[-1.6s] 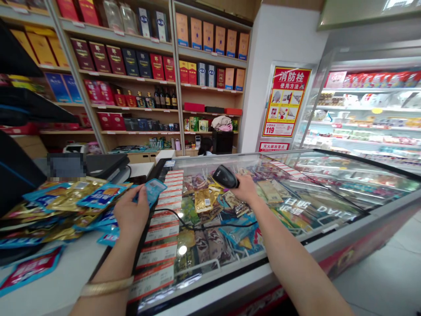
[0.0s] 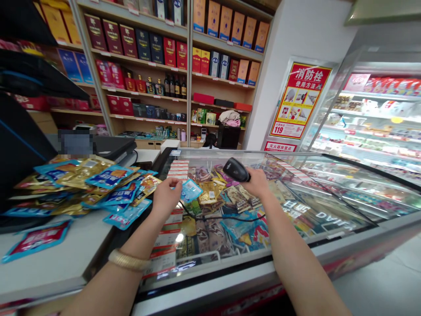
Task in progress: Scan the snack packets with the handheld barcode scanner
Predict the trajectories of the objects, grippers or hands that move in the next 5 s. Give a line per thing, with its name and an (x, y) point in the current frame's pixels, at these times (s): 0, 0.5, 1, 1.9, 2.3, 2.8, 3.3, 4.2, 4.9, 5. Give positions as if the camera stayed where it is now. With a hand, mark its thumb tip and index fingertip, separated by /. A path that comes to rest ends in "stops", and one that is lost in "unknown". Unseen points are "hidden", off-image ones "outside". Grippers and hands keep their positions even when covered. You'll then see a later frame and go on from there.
black handheld barcode scanner: (236, 170) (248, 167) (235, 172) (224, 174) (211, 186) (208, 188) (210, 186) (239, 169) (234, 170) (234, 171)
small blue snack packet: (190, 190) (214, 181) stops
gold snack packet: (150, 185) (150, 185) (150, 185) (168, 176) (181, 174) (183, 178) (184, 178) (234, 191) stops
blue snack packet with orange picture: hidden hidden hidden (125, 226) (125, 226) (125, 226) (125, 226) (125, 226) (136, 229) (137, 229)
left hand: (181, 183)/(182, 184) (201, 198)/(207, 185) (152, 188)/(154, 183) (160, 174)/(167, 169) (181, 191)/(182, 174) (183, 191)/(185, 177) (183, 192)/(184, 176) (212, 190)/(212, 174) (142, 237)/(143, 217) (142, 237)/(141, 218)
right hand: (238, 181)/(238, 176) (246, 176)/(251, 174) (239, 182)/(239, 177) (228, 185)/(227, 181) (218, 197)/(217, 192) (216, 199)/(215, 194) (218, 195)/(216, 192) (240, 179)/(243, 175) (235, 181)/(238, 176) (235, 181)/(238, 176)

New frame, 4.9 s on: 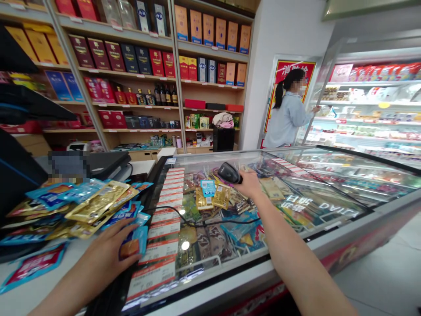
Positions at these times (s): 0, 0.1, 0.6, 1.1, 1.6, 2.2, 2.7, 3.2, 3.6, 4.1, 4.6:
black handheld barcode scanner: (229, 173) (229, 173) (222, 176) (202, 197) (199, 201) (211, 186) (247, 170) (245, 171) (241, 172) (235, 173) (232, 173)
blue snack packet with orange picture: (134, 244) (134, 244) (160, 193) (168, 198) (167, 198) (170, 195) (214, 194) (209, 200) stops
long gold snack packet: (97, 201) (97, 201) (97, 201) (97, 201) (97, 201) (97, 201) (97, 201) (97, 201) (97, 201) (101, 203) (122, 178)
left hand: (140, 251)/(140, 231) (141, 251)/(138, 232) (168, 182)/(166, 181) (172, 186)/(173, 187) (172, 185)/(173, 187) (173, 186)/(172, 186) (206, 185)/(208, 182) (181, 185)/(181, 176) (111, 203)/(86, 210) (111, 209)/(91, 203) (127, 185)/(105, 179)
right hand: (230, 183)/(234, 178) (231, 183)/(234, 178) (226, 187)/(225, 182) (207, 209)/(207, 204) (204, 215)/(204, 208) (217, 197)/(215, 194) (244, 177)/(250, 175) (245, 179)/(249, 177) (242, 180)/(245, 175) (237, 181)/(240, 178) (234, 181)/(237, 176)

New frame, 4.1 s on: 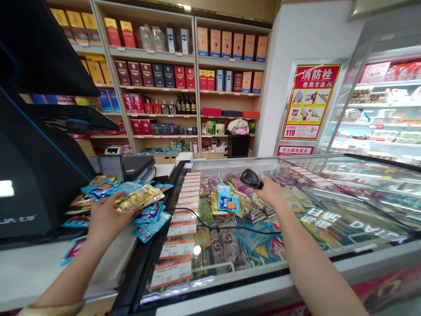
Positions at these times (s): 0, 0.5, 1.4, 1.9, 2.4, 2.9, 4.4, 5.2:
black handheld barcode scanner: (251, 179) (247, 179) (220, 194) (220, 193) (250, 178) (258, 178) (246, 179) (220, 201)
long gold snack packet: (139, 198) (155, 179) (196, 189) (197, 190) (215, 187) (229, 197) (229, 197) hidden
long gold snack packet: hidden hidden (143, 200) (143, 200) (143, 200) (143, 200) (156, 186) (186, 207)
left hand: (140, 205)/(126, 199) (154, 185)/(138, 178) (196, 199)/(188, 199) (198, 200)/(190, 200) (215, 195)/(209, 192) (218, 197)/(216, 184) (150, 180)/(154, 174) (185, 193)/(196, 194)
right hand: (252, 188)/(256, 185) (250, 188)/(253, 182) (224, 206)/(225, 202) (224, 205)/(224, 200) (252, 188)/(253, 184) (259, 186)/(263, 183) (248, 189)/(250, 185) (226, 211)/(228, 207)

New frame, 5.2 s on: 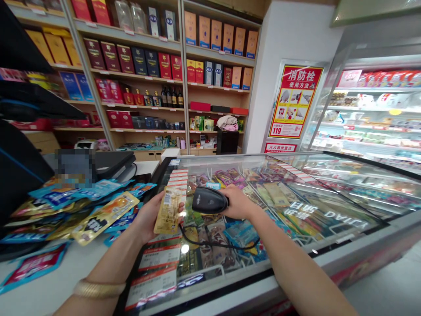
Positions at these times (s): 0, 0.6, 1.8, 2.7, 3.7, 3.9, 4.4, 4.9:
black handheld barcode scanner: (209, 201) (206, 204) (255, 173) (248, 175) (210, 195) (207, 196) (208, 196) (223, 180)
long gold snack packet: (170, 209) (169, 212) (221, 198) stops
long gold snack packet: (105, 217) (105, 217) (105, 217) (115, 210) (174, 193) (176, 194) stops
left hand: (169, 194)/(182, 194) (171, 191)/(184, 195) (217, 188)/(211, 176) (127, 217)/(112, 211) (167, 188)/(181, 189) (170, 189)/(183, 192) (173, 189)/(184, 196) (178, 197)/(184, 192)
right hand: (216, 211)/(217, 207) (212, 216)/(210, 209) (254, 180)/(258, 179) (249, 184)/(253, 181) (214, 206)/(215, 202) (214, 208)/(212, 202) (214, 208)/(214, 204) (226, 192)/(226, 187)

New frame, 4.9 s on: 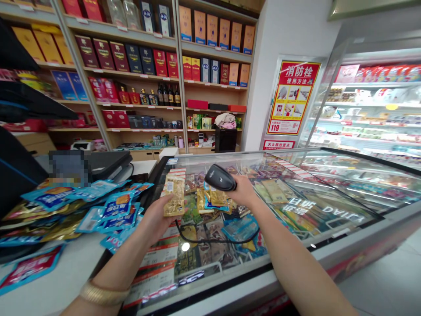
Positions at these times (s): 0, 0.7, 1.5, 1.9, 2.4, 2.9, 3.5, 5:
black handheld barcode scanner: (220, 178) (242, 169) (237, 173) (236, 172) (230, 172) (202, 202) (201, 203) (244, 170)
long gold snack packet: (174, 195) (196, 192) (217, 188) (217, 188) (217, 188) hidden hidden hidden
blue and red snack packet: (117, 241) (117, 241) (138, 225) (144, 220) (154, 196) (157, 204) (159, 204) (211, 193)
right hand: (223, 190)/(223, 185) (242, 178)/(246, 177) (237, 181)/(242, 177) (236, 181)/(240, 177) (230, 183)/(232, 178) (207, 215)/(208, 209) (208, 214)/(206, 207) (245, 180)/(249, 177)

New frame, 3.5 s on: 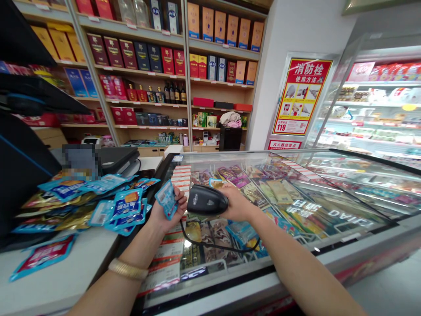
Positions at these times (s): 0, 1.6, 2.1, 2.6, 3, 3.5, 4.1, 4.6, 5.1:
black handheld barcode scanner: (207, 200) (249, 169) (241, 170) (231, 171) (222, 182) (216, 190) (214, 193) (252, 165) (253, 166)
blue and red snack packet: (166, 199) (217, 190) stops
blue and red snack packet: (43, 256) hidden (54, 252) (24, 247) (174, 188) (187, 187) (186, 188) (212, 181) (229, 190)
left hand: (178, 188)/(173, 195) (93, 230)/(82, 218) (42, 253)/(49, 249) (33, 235)/(22, 229) (178, 182)/(173, 179) (188, 188)/(188, 186) (187, 188)/(188, 188) (205, 180)/(214, 179) (224, 181)/(221, 170)
right hand: (213, 211)/(212, 205) (250, 179)/(254, 176) (242, 180)/(245, 176) (232, 184)/(233, 180) (224, 194)/(222, 190) (220, 203)/(217, 196) (219, 207)/(217, 202) (249, 175)/(255, 174) (253, 174)/(257, 173)

